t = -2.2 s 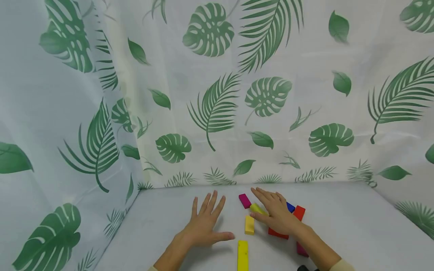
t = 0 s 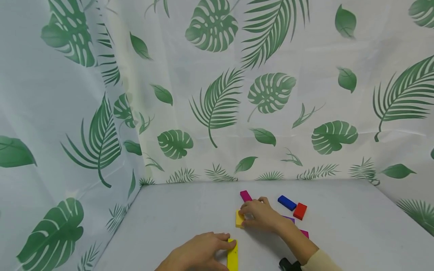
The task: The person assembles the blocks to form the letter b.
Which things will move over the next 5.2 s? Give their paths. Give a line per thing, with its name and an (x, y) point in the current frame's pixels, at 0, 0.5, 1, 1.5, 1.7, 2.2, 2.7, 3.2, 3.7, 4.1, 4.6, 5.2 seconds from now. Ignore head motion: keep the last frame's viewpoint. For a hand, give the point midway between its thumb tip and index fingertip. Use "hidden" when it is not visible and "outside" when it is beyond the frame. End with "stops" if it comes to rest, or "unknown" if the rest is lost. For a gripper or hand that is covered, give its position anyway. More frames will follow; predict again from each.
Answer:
short pale yellow block: (239, 219) (238, 222) (235, 226) (233, 229) stops
right hand: (247, 221) (245, 222) (241, 226) (240, 229) (240, 229) (239, 231) (239, 232) (240, 232) (239, 232) (246, 216) (260, 209) (264, 214)

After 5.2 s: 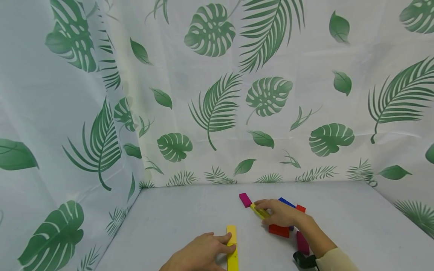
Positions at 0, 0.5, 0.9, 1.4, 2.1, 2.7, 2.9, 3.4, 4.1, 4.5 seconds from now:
long lemon-yellow block: (260, 212) (258, 214) (254, 218) (249, 220) (238, 213) (233, 211) (232, 212) stops
right hand: (263, 216) (263, 217) (260, 222) (255, 224) (244, 218) (238, 211) (238, 213) (237, 214) stops

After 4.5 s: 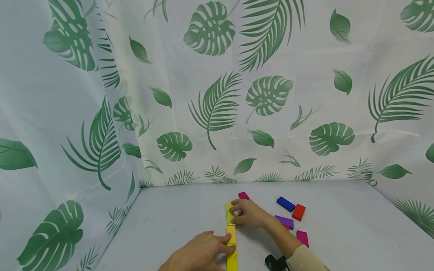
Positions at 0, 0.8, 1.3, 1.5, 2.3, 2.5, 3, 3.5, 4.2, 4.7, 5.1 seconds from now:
right hand: (236, 216) (236, 217) (236, 218) (236, 217) (235, 218) (235, 218) (241, 204) (250, 200) stops

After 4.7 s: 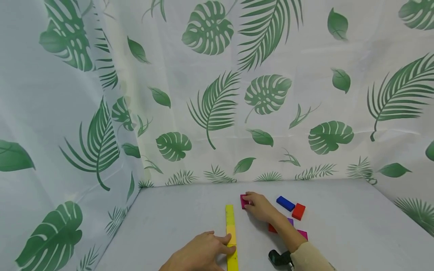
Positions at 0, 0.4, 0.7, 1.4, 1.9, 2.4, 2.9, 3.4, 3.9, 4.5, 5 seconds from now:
magenta block: (244, 202) (243, 199) (241, 198) (236, 198) (232, 198) (231, 198) stops
right hand: (250, 202) (248, 200) (247, 198) (242, 197) (239, 197) (237, 196) stops

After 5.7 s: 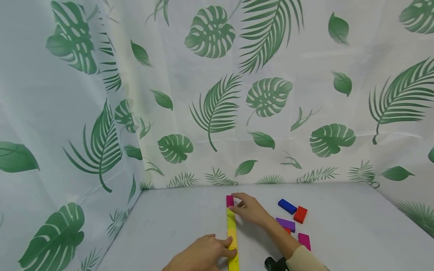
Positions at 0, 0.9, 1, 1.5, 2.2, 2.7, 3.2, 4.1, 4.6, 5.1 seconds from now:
red rectangular block: (287, 230) (287, 230) (287, 230) (287, 230) (287, 230) (280, 232) (280, 232) (267, 227) (261, 225) (258, 224)
right hand: (237, 201) (255, 203) (257, 204) (267, 209) (275, 222) (281, 229) (282, 229) (271, 225) (264, 224) (263, 224)

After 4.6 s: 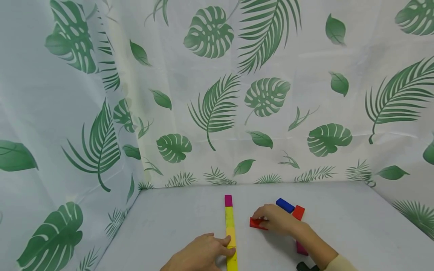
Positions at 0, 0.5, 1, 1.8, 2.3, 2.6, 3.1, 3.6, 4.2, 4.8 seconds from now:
red rectangular block: (259, 224) (257, 223) (252, 224) (247, 226) (246, 227) stops
right hand: (262, 222) (262, 223) (258, 225) (253, 227) (253, 228) (252, 228) (251, 229) (251, 230) (250, 226) (262, 212)

